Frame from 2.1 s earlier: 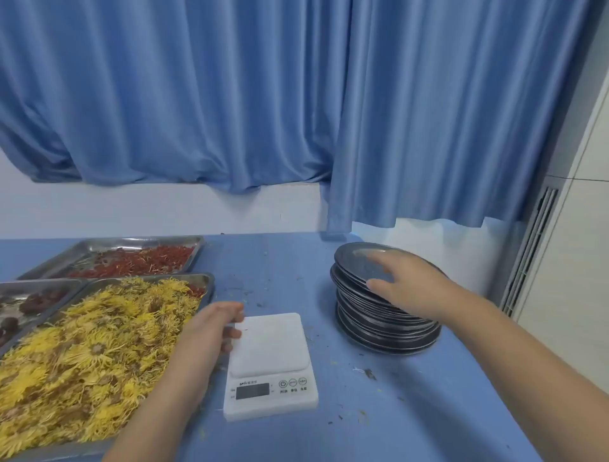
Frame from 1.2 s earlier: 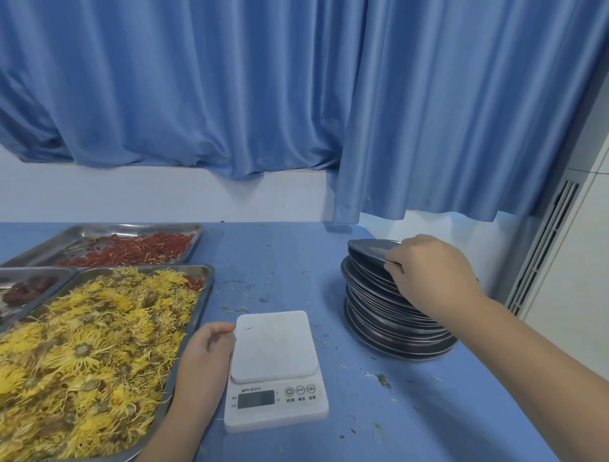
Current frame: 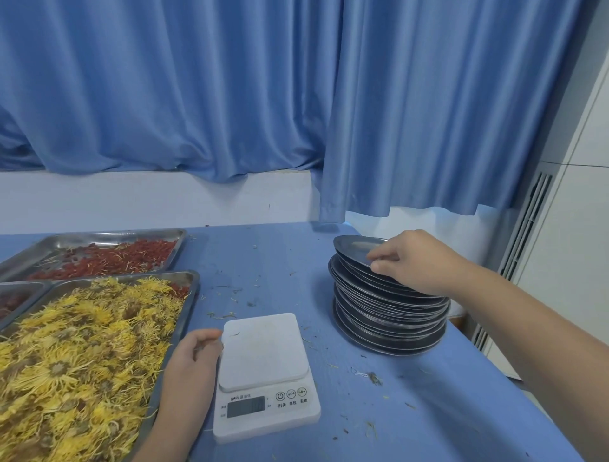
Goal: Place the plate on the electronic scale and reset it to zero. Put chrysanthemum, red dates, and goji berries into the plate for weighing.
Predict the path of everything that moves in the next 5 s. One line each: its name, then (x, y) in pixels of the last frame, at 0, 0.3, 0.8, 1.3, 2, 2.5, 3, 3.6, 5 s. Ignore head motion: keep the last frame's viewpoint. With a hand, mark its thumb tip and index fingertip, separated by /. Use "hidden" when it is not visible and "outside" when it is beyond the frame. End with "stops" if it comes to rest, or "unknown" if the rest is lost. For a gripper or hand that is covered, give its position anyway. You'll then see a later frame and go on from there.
round metal plate: (383, 253) (381, 252) (377, 245) (303, 239) (265, 332) (261, 338) stops
left hand: (216, 342)/(224, 334) (218, 341)/(224, 333) (216, 339)/(221, 330) (176, 328)/(180, 314) (147, 329)/(154, 325) (155, 336)/(165, 322) (160, 340)/(172, 325) (174, 341)/(187, 330) (50, 366)/(81, 343)
right hand: (372, 262)/(363, 261) (372, 261)/(362, 261) (390, 249)/(375, 244) (338, 257)/(330, 268) (301, 364)/(289, 360) (310, 375)/(313, 385) (302, 406)/(301, 399) (307, 388)/(322, 407) (286, 327)/(312, 353)

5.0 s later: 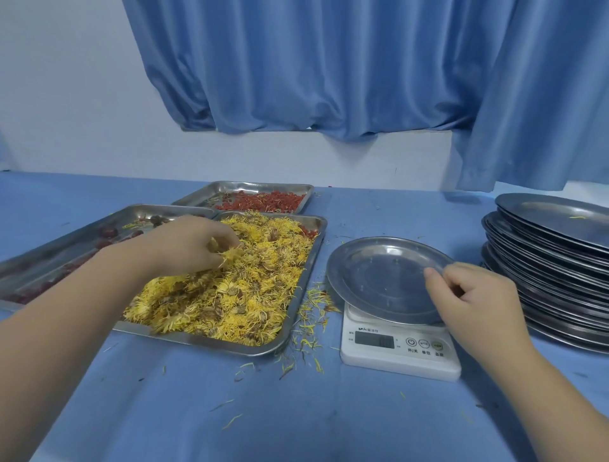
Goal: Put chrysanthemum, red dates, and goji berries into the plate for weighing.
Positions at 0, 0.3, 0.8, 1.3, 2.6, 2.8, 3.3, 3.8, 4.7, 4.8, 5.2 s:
yellow chrysanthemum flower: (221, 248) (232, 230) (282, 209) (392, 272) (405, 277) stops
red date: hidden hidden hidden hidden hidden hidden (153, 247) (219, 195) (380, 282) stops
left hand: (222, 259)/(242, 247) (243, 222)/(243, 216) (287, 218)/(293, 222) (401, 260)/(404, 255) (138, 253)/(168, 241) (148, 248)/(173, 242) (137, 254)/(161, 251) (218, 193)/(231, 186) (337, 219)/(343, 214) (321, 204)/(324, 201) (270, 178)/(266, 186)
right hand: (427, 271)/(463, 303) (427, 271)/(464, 303) (434, 268)/(470, 298) (441, 262)/(474, 296) (278, 284)/(274, 286) (286, 279)/(281, 284) (290, 277)/(284, 285) (372, 230)/(361, 231) (426, 220)/(418, 214) (415, 198)/(408, 193) (390, 200)/(378, 199)

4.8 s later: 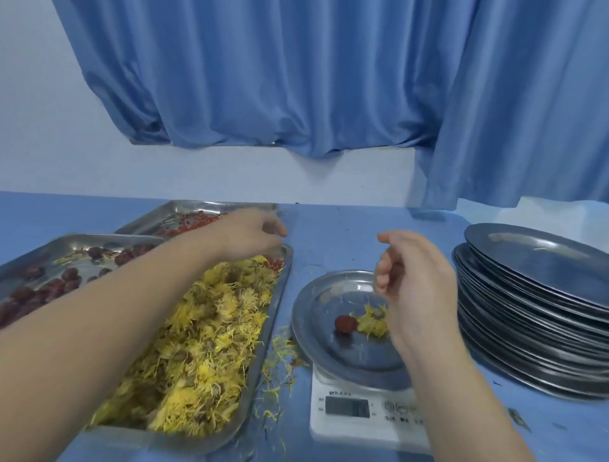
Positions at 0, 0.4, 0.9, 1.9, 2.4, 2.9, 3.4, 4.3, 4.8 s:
pinch of goji berries: hidden hidden hidden hidden (247, 214) (337, 251) (346, 310) stops
left hand: (284, 241)/(289, 236) (229, 204)/(225, 212) (243, 230)/(241, 222) (236, 226)/(240, 227) (243, 217)/(246, 214) (332, 249)/(335, 242) (353, 270)/(363, 269) (348, 278)/(353, 277) (319, 282)/(329, 278)
right hand: (387, 244)/(379, 241) (359, 235)/(346, 235) (358, 241)/(347, 239) (366, 233)/(357, 236) (372, 227)/(360, 230) (406, 247)/(394, 251) (444, 320)/(432, 321) (442, 322)/(428, 326) (442, 329)/(449, 334)

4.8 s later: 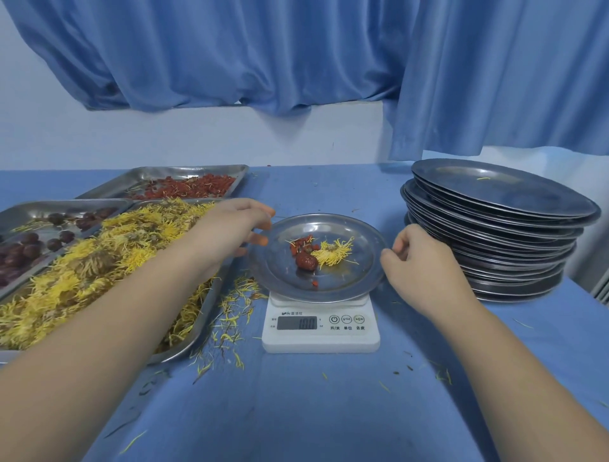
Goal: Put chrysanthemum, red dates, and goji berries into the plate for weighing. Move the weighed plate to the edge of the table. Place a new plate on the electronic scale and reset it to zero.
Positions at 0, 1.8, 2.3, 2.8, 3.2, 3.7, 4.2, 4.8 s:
round metal plate: (319, 257) (294, 183) (284, 173) (274, 164) (279, 167) stops
round metal plate: (504, 189) (504, 189) (504, 189) (504, 189) (504, 189) (504, 189) (478, 188) (465, 146)
left hand: (270, 217)/(280, 213) (132, 111)/(161, 107) (131, 118)/(169, 112) (141, 108)/(178, 102) (198, 114)/(234, 113) (270, 193)/(292, 189) (261, 204)/(285, 202) (230, 202)/(249, 196)
right hand: (387, 252)/(393, 256) (292, 185)/(299, 183) unknown

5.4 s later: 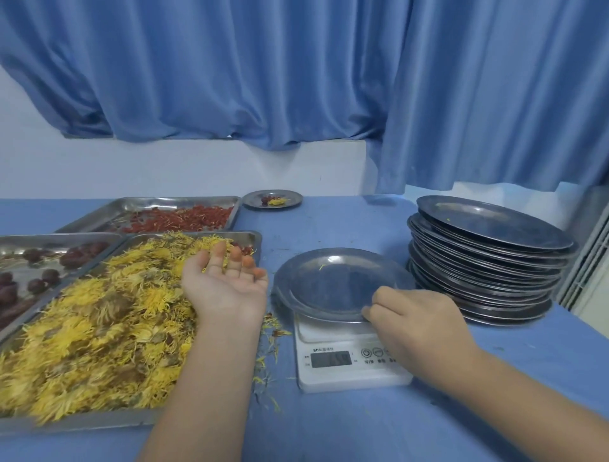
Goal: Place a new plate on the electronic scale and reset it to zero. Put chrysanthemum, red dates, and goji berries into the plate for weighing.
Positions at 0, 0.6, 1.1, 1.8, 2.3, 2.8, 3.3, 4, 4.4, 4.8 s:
brownish chrysanthemum flower: hidden hidden hidden hidden hidden hidden hidden hidden (291, 253) (332, 274)
left hand: (213, 248)/(229, 237) (228, 245)/(245, 238) (232, 244)/(249, 237) (255, 237)/(275, 234) (296, 227)/(307, 224) (187, 237)/(195, 233) (190, 265)/(218, 258) (202, 233)/(197, 244) (290, 245)/(290, 246) (336, 282)/(333, 263)
right hand: (392, 320)/(387, 324) (399, 349)/(405, 362) (393, 368)/(390, 359) (421, 329)/(418, 329) (406, 300)/(402, 318) (370, 299)/(370, 316) (368, 306)/(373, 321) (373, 297)/(375, 311) (390, 281)/(387, 295) (387, 282)/(387, 295)

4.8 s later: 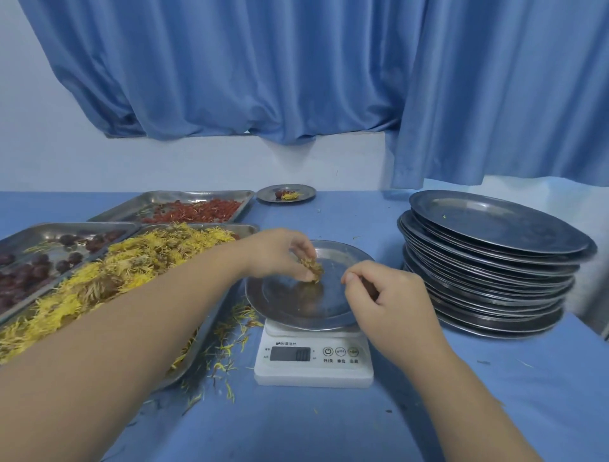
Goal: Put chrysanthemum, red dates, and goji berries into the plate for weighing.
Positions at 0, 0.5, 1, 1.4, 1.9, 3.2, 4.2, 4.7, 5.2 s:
brownish chrysanthemum flower: (310, 270) (306, 283) stops
red date: hidden hidden hidden hidden (28, 249) (297, 291) hidden hidden hidden
left hand: (313, 278)/(315, 259) (266, 253)/(269, 244) (54, 208)/(62, 218) (28, 283)/(68, 278) (52, 244)/(57, 243) (257, 246)/(263, 239) (201, 207)/(206, 212) (216, 221)/(207, 229) (208, 222)/(227, 225)
right hand: (351, 280)/(349, 293) (301, 289)/(324, 322) (182, 294)/(181, 285) (191, 298)/(192, 295) (200, 291)/(196, 294) (308, 245)/(293, 241) (295, 216)/(279, 211) (294, 211)/(278, 207) (296, 203)/(284, 204)

